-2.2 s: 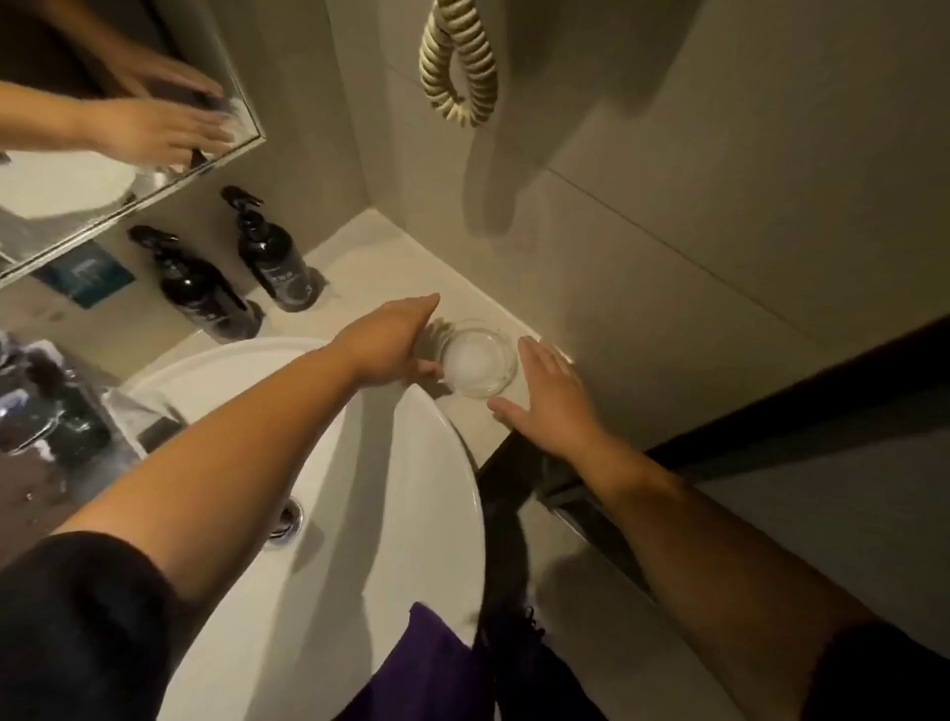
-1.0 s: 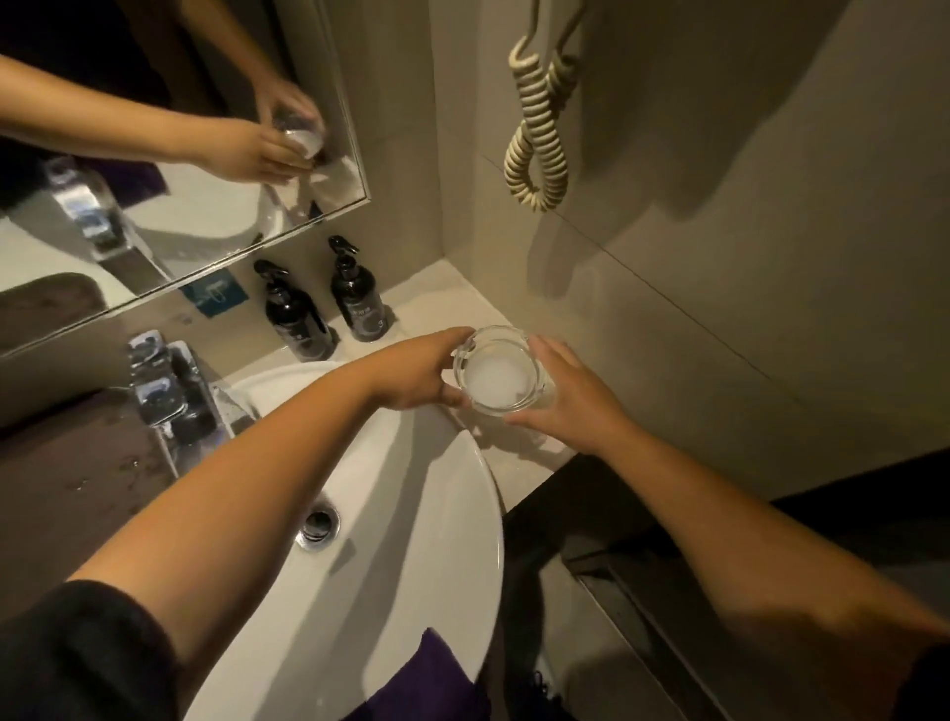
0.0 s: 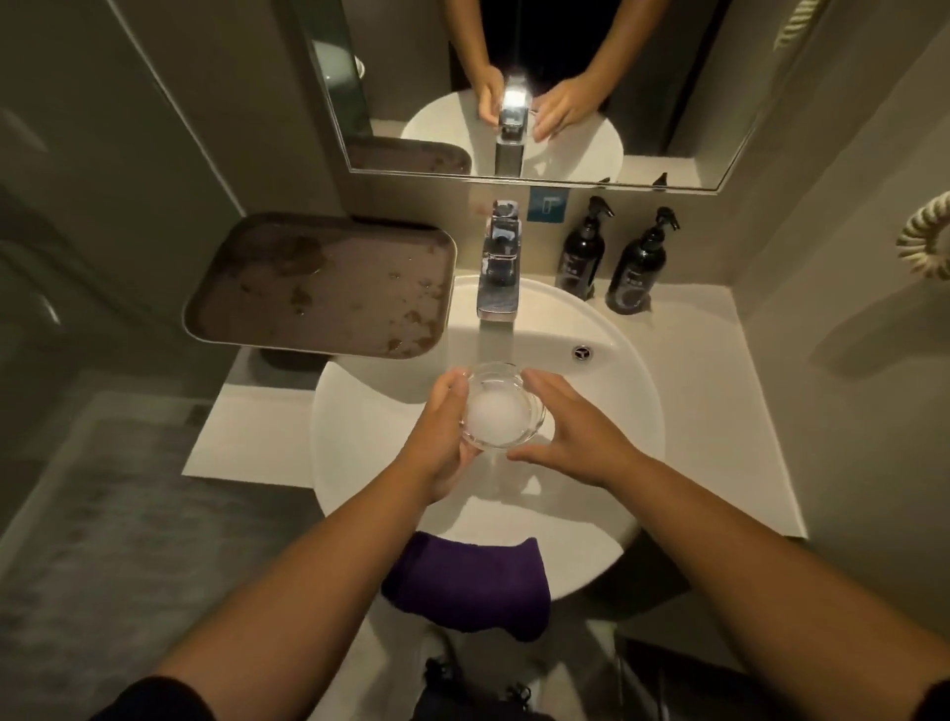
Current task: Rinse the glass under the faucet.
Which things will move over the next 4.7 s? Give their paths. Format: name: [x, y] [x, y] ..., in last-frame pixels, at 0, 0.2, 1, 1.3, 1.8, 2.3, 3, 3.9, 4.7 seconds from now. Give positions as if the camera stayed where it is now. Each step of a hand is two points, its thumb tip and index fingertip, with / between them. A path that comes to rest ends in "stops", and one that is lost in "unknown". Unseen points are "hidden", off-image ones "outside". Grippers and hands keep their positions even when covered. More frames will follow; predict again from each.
clear round glass dish: [500, 406] [491, 407] [501, 384] [501, 381] [490, 385] [498, 388] [498, 380] [502, 413] [494, 390]
chrome faucet lever: [502, 238] [502, 238] [497, 239] [499, 225] [507, 215] stops
left hand: [467, 375]/[478, 369] [454, 377]/[466, 372] [465, 352]/[481, 348] [463, 351]/[480, 348] [473, 368]/[467, 348] [468, 370]/[477, 366] [464, 372]/[472, 368] [483, 381]/[480, 403] [467, 363]/[474, 373]
right hand: [504, 454]/[514, 370] [499, 451]/[506, 368] [482, 236]/[481, 222] [493, 224]/[479, 211] [508, 376]/[510, 388] [522, 376]/[515, 389] [524, 369]/[513, 382] [507, 385]/[491, 388] [514, 348]/[484, 369]

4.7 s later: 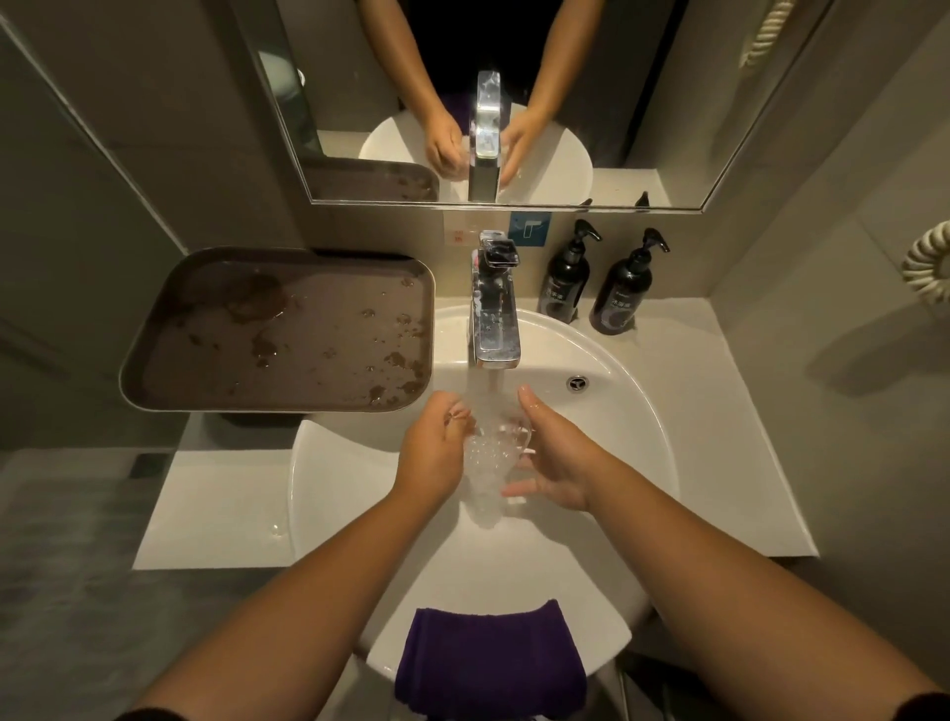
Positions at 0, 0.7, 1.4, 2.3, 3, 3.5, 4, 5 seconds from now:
left hand: [462, 410]/[471, 420] [451, 397]/[473, 416] [447, 419]/[466, 439] [466, 400]/[475, 423] [465, 402]/[481, 404] [455, 380]/[474, 390] [475, 406]/[489, 400] [439, 384]/[468, 401]
right hand: [513, 391]/[480, 413] [493, 404]/[475, 400] [505, 413]/[496, 420] [506, 406]/[507, 406] [507, 386]/[501, 395] [497, 366]/[488, 385] [490, 459]/[483, 369] [521, 365]/[491, 379]

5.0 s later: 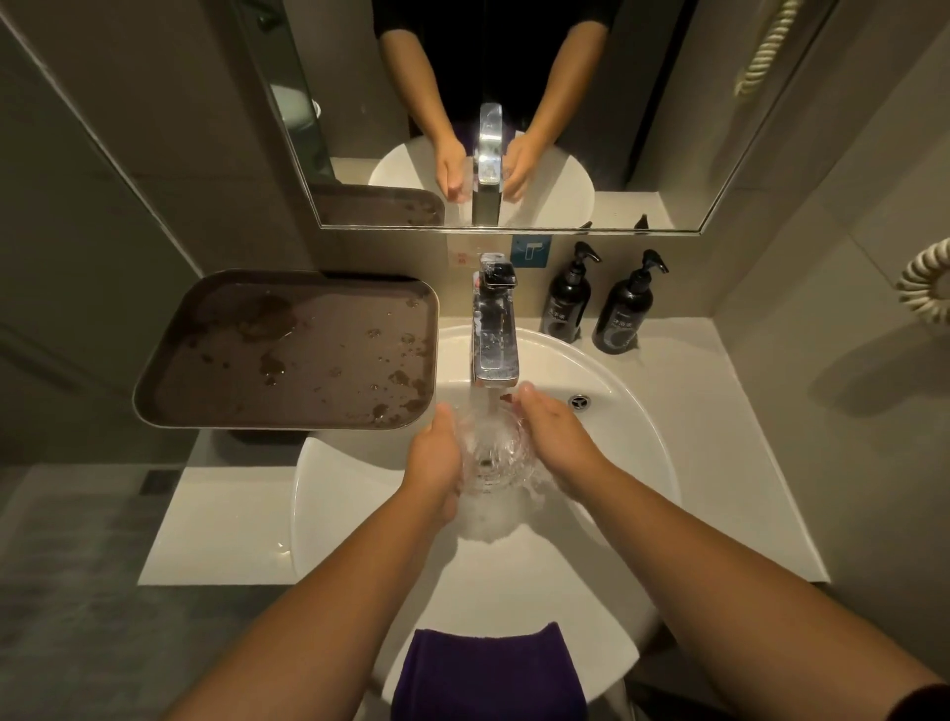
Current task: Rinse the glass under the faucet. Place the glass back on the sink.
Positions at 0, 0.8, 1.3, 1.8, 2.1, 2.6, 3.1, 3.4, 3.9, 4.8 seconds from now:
clear round glass dish: [494, 443] [491, 449] [487, 455] [500, 490] [477, 502] [296, 537] [195, 519] [215, 526] [223, 521] [201, 535]
chrome faucet lever: [499, 272] [494, 288] stops
left hand: [441, 402]/[470, 420] [440, 401]/[468, 418] [438, 399]/[458, 438] [452, 452]/[467, 454] [425, 481]/[452, 490] [220, 529]/[246, 535] [127, 511]/[155, 521] [156, 517]/[166, 524] [162, 514]/[172, 519] [346, 632]/[333, 522]
right hand: [522, 384]/[492, 397] [497, 330]/[485, 293] [531, 419]/[500, 474] [508, 471]/[498, 462] [501, 472]/[483, 460] [326, 490]/[344, 500] [222, 507]/[238, 495] [245, 522]/[253, 497] [251, 526]/[269, 478] [408, 611]/[437, 538]

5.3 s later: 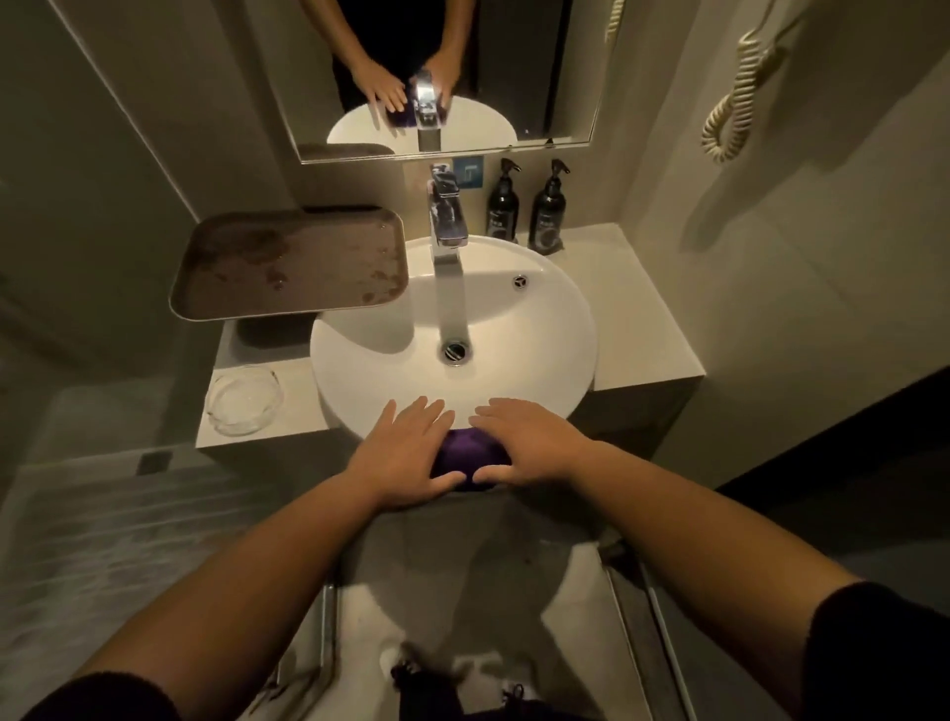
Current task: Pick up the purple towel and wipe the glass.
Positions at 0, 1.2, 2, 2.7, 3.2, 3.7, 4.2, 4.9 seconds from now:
clear round glass dish: [245, 400] [245, 400] [244, 407] [258, 407] [264, 411] [263, 413] [268, 406] [268, 399]
purple towel: [468, 455] [374, 405] [256, 400] [259, 408] [259, 409] [261, 413] [261, 412] [263, 405]
left hand: [464, 475]/[450, 412] [320, 388]/[324, 375] [204, 397]/[205, 409] [208, 397]/[205, 412] [216, 388]/[209, 406] [220, 386]/[213, 403] [218, 395]/[213, 412] [214, 402]/[214, 401]
right hand: [467, 473]/[472, 429] [371, 386]/[345, 372] [262, 406]/[247, 408] [261, 417]/[243, 413] [256, 422]/[252, 411] [263, 421]/[260, 414] [240, 432]/[250, 423] [245, 427]/[254, 417]

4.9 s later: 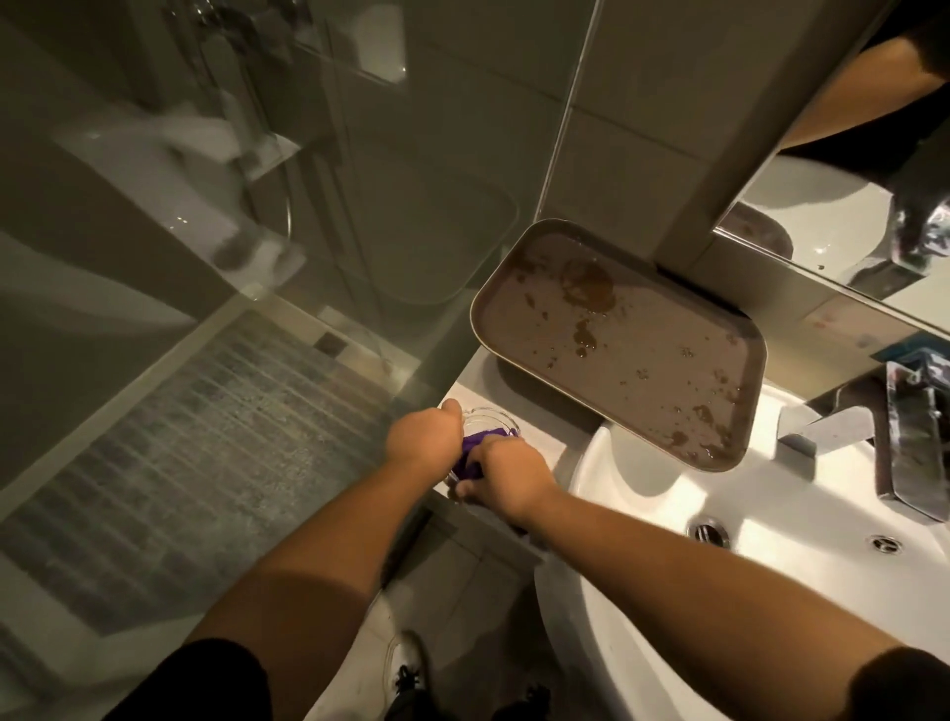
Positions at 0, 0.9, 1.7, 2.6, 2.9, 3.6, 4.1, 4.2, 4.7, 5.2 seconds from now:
clear round glass dish: [484, 447] [482, 443] [478, 442] [480, 439] [473, 433] [478, 427] [472, 432] stops
purple towel: [477, 452] [474, 448] [473, 447] [473, 442] [477, 436] [468, 431] [473, 434] [470, 437] stops
left hand: [440, 424]/[439, 419] [442, 419]/[432, 419] [442, 416]/[436, 414] [440, 416]/[432, 415] [443, 416]/[429, 425] [436, 409]/[428, 413] [429, 413]/[429, 408] [429, 414]/[429, 408] [444, 403]/[431, 407] [439, 410]/[427, 418]
right hand: [457, 488]/[469, 477] [459, 484]/[469, 469] [466, 488]/[473, 470] [458, 474]/[468, 464] [487, 475]/[484, 457] [452, 460]/[461, 451] [483, 472]/[484, 455] [472, 476]/[477, 456] [492, 471]/[484, 457] [454, 481]/[464, 468]

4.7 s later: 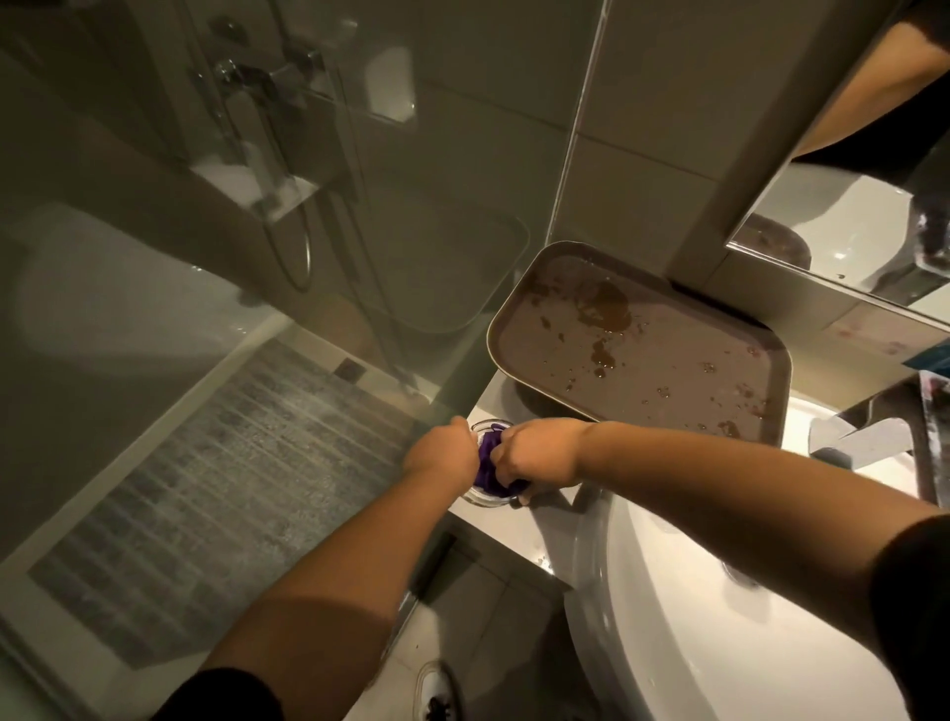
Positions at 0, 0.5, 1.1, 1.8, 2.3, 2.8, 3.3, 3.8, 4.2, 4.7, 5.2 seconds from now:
clear round glass dish: [491, 462] [493, 461] [494, 464] [499, 470] [497, 484] [569, 471] [625, 396] [715, 450] [740, 411] [734, 372] [771, 410]
purple towel: [494, 464] [489, 466] [493, 465] [520, 491] [614, 515] [645, 435] [692, 431] [807, 411] [858, 353] [796, 392] [851, 336]
left hand: [465, 429]/[452, 432] [460, 435]/[448, 444] [454, 443]/[450, 444] [471, 435]/[454, 446] [466, 447]/[456, 452] [524, 416]/[529, 461] [567, 361]/[594, 394] [680, 371]/[680, 408] [699, 320]/[691, 382] [685, 349]/[697, 379] [723, 322]/[726, 383]
right hand: [516, 496]/[506, 481] [478, 508]/[488, 494] [492, 506]/[498, 490] [502, 485]/[507, 474] [616, 498]/[610, 485] [638, 412]/[596, 373] [723, 403]/[727, 341] [776, 396]/[799, 322] [826, 329]/[860, 246] [809, 363]/[831, 290] [838, 314]/[814, 253]

